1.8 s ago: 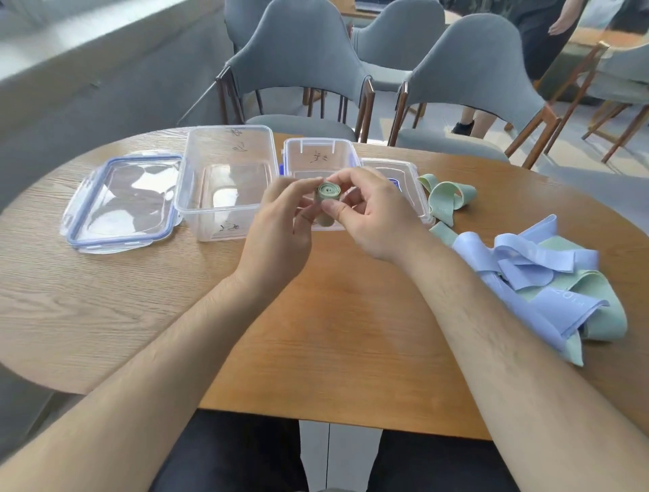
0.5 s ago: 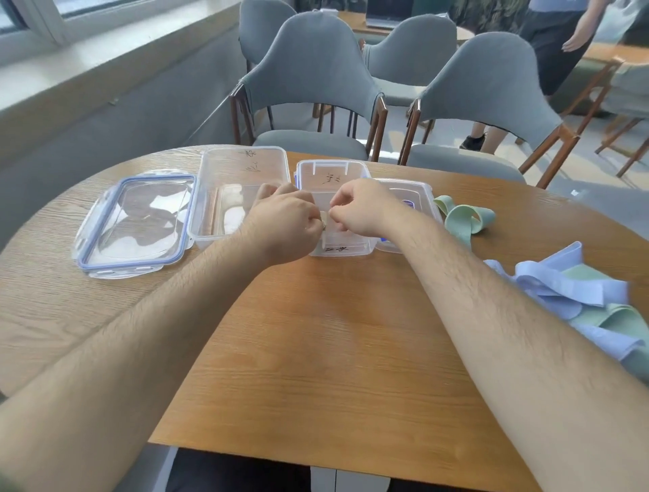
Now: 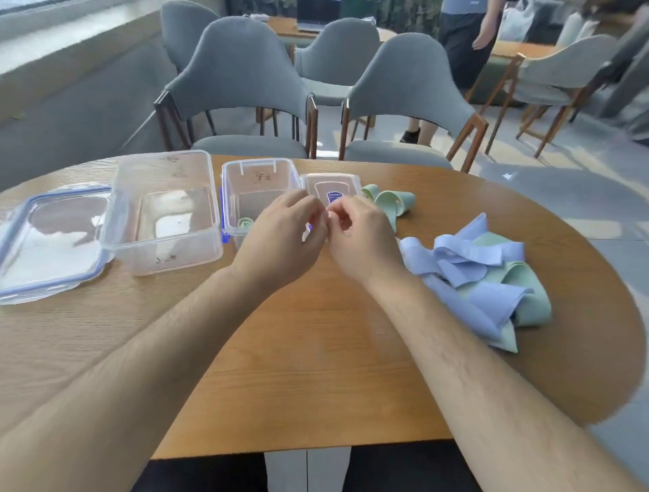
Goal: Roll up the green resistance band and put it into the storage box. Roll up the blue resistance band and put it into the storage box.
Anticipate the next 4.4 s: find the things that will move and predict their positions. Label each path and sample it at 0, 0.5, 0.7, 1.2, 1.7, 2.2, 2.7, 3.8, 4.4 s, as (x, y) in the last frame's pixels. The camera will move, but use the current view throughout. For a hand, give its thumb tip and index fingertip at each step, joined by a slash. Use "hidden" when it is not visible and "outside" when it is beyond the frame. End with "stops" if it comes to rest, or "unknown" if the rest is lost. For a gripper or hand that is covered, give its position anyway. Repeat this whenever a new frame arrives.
blue resistance band: (426, 266) (413, 257) (414, 258) (411, 251) (402, 230) (369, 223) (340, 215) (319, 324) (310, 329)
left hand: (320, 215)/(316, 226) (413, 275)/(401, 252) (419, 274)/(403, 249) (413, 265)/(406, 242) (402, 219)/(387, 192) (353, 186)/(353, 175) (340, 163)/(336, 174) (325, 342)/(311, 386) (301, 250)/(295, 241)
right hand: (333, 216)/(328, 223) (425, 282)/(425, 261) (427, 284)/(429, 264) (431, 255)/(424, 244) (431, 222)/(439, 210) (366, 192)/(369, 197) (347, 139)/(348, 143) (326, 242)/(335, 236) (331, 243)/(328, 240)

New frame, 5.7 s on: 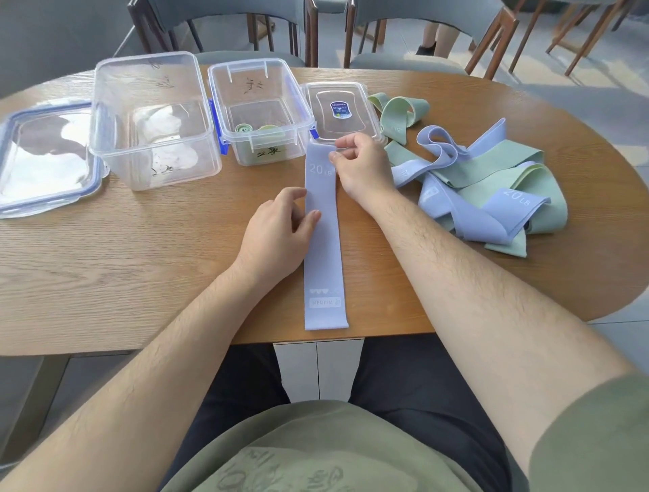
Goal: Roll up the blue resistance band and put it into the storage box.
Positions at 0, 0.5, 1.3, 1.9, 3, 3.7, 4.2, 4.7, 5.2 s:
blue resistance band: (323, 238) (324, 236) (326, 225) (329, 241) (327, 242) (326, 245) stops
left hand: (314, 210)/(304, 191) (333, 234)/(339, 221) (343, 279)/(349, 278) (318, 199)/(315, 182) (316, 267)/(313, 248) (318, 304)/(314, 285) (326, 326)/(317, 320) (322, 332)/(316, 331) (328, 334)/(325, 334)
right hand: (335, 151)/(337, 145) (332, 155)/(335, 145) (337, 159)/(329, 147) (356, 182)/(344, 165) (350, 254)/(347, 231) (342, 297)/(342, 269) (343, 326)/(344, 327) (343, 333)/(343, 332) (340, 322)/(342, 333)

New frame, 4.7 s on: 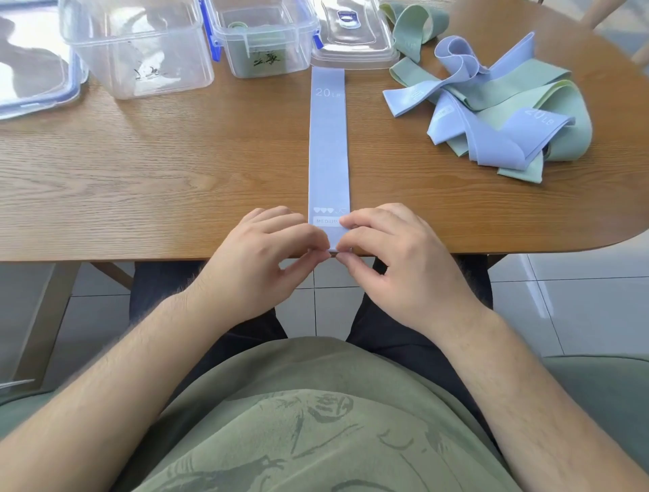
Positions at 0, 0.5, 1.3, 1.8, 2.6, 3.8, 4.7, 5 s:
blue resistance band: (329, 160) (328, 158) (330, 151) (329, 152) (329, 148) (329, 148) (328, 144) (329, 142)
left hand: (323, 247)/(318, 248) (330, 249)/(326, 250) (312, 232)/(322, 238) (321, 243)/(324, 238) (327, 231)/(323, 232) (314, 214)/(316, 224) (319, 213)/(325, 212) (315, 206)/(319, 212)
right hand: (345, 250)/(345, 249) (342, 239)/(344, 249) (344, 234)/(337, 237) (342, 236)/(333, 240) (338, 227)/(332, 234) (346, 226)/(343, 223) (347, 210)/(339, 210) (337, 215)/(338, 212)

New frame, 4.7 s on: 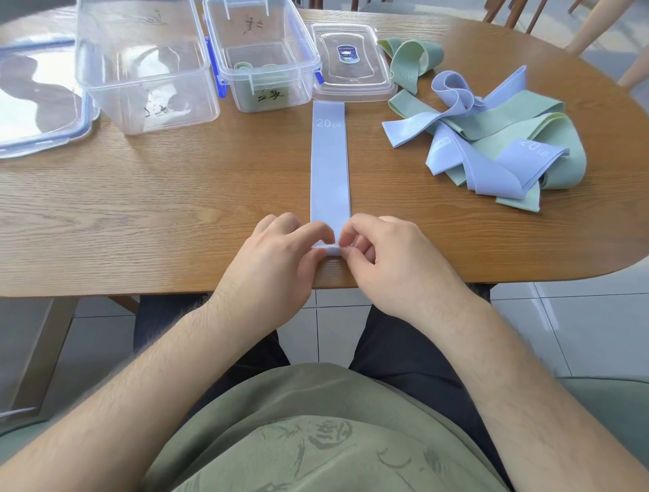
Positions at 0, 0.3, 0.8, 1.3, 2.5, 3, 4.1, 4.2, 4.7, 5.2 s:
blue resistance band: (330, 181) (330, 178) (330, 175) (330, 174) (330, 163) (330, 160) (330, 150) (330, 150) (331, 146) (330, 143)
left hand: (322, 247)/(328, 245) (318, 240)/(322, 245) (324, 240)/(323, 242) (317, 241)/(320, 232) (318, 222)/(321, 210) (320, 210)/(320, 208) (325, 192)/(323, 186) (324, 197)/(322, 184) (318, 190)/(323, 174) (319, 182)/(319, 168)
right hand: (349, 243)/(341, 244) (339, 248)/(340, 245) (340, 238)/(342, 238) (346, 232)/(340, 234) (352, 214)/(343, 215) (347, 212)/(344, 206) (347, 196)/(344, 186) (349, 191)/(343, 183) (350, 173)/(344, 166) (350, 174)/(345, 169)

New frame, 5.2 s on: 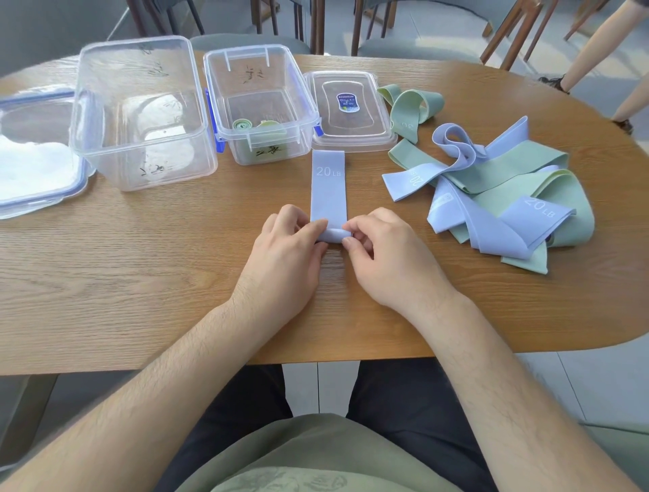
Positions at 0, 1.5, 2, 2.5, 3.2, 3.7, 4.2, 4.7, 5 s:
blue resistance band: (329, 203) (328, 211) (329, 214) (329, 210) (330, 204) (331, 200) (332, 194) (332, 189) (333, 184)
left hand: (317, 243)/(317, 226) (319, 247)/(316, 229) (320, 249)/(318, 235) (320, 243)/(320, 226) (322, 230)/(320, 218) (322, 220)/(320, 201) (323, 212)/(324, 180) (324, 210)/(321, 179) (322, 191)/(322, 179)
right hand: (349, 235)/(343, 227) (344, 243)/(350, 231) (346, 248)/(346, 233) (341, 236)/(344, 233) (345, 229)/(343, 216) (346, 224)/(342, 208) (340, 209)/(342, 192) (345, 201)/(345, 187) (346, 199)/(347, 178)

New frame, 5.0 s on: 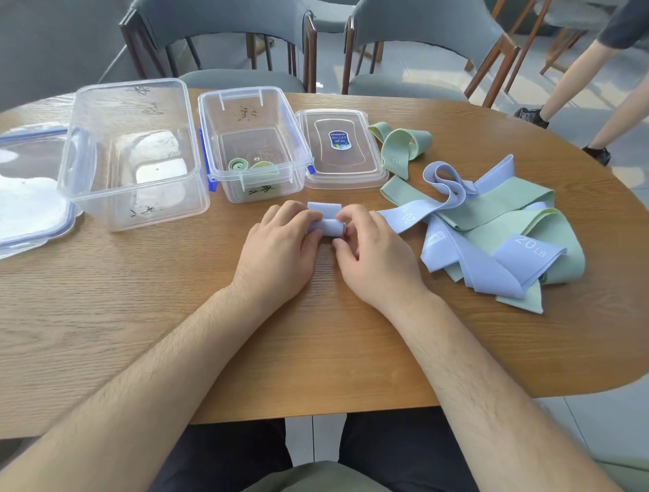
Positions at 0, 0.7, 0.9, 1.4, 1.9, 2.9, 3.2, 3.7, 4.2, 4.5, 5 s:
blue resistance band: (327, 223) (329, 205) (329, 206) (309, 213) (257, 232) (18, 150) (47, 171) (63, 217) (68, 209) (78, 208) (96, 206)
left hand: (316, 231)/(315, 218) (320, 220)/(323, 196) (326, 221)/(320, 198) (316, 221)/(302, 237) (266, 214)/(280, 233) (73, 146)/(80, 138) (95, 156)/(91, 154) (66, 177)/(104, 190) (96, 169)/(100, 184) (105, 121)/(116, 145) (349, 169)/(345, 180)
right hand: (340, 238)/(340, 216) (341, 217)/(335, 200) (338, 210)/(334, 201) (319, 224)/(316, 196) (266, 236)/(270, 204) (83, 136)/(87, 133) (86, 157)/(99, 157) (97, 189)/(112, 191) (120, 178)/(113, 187) (148, 128)/(157, 148) (364, 177)/(370, 192)

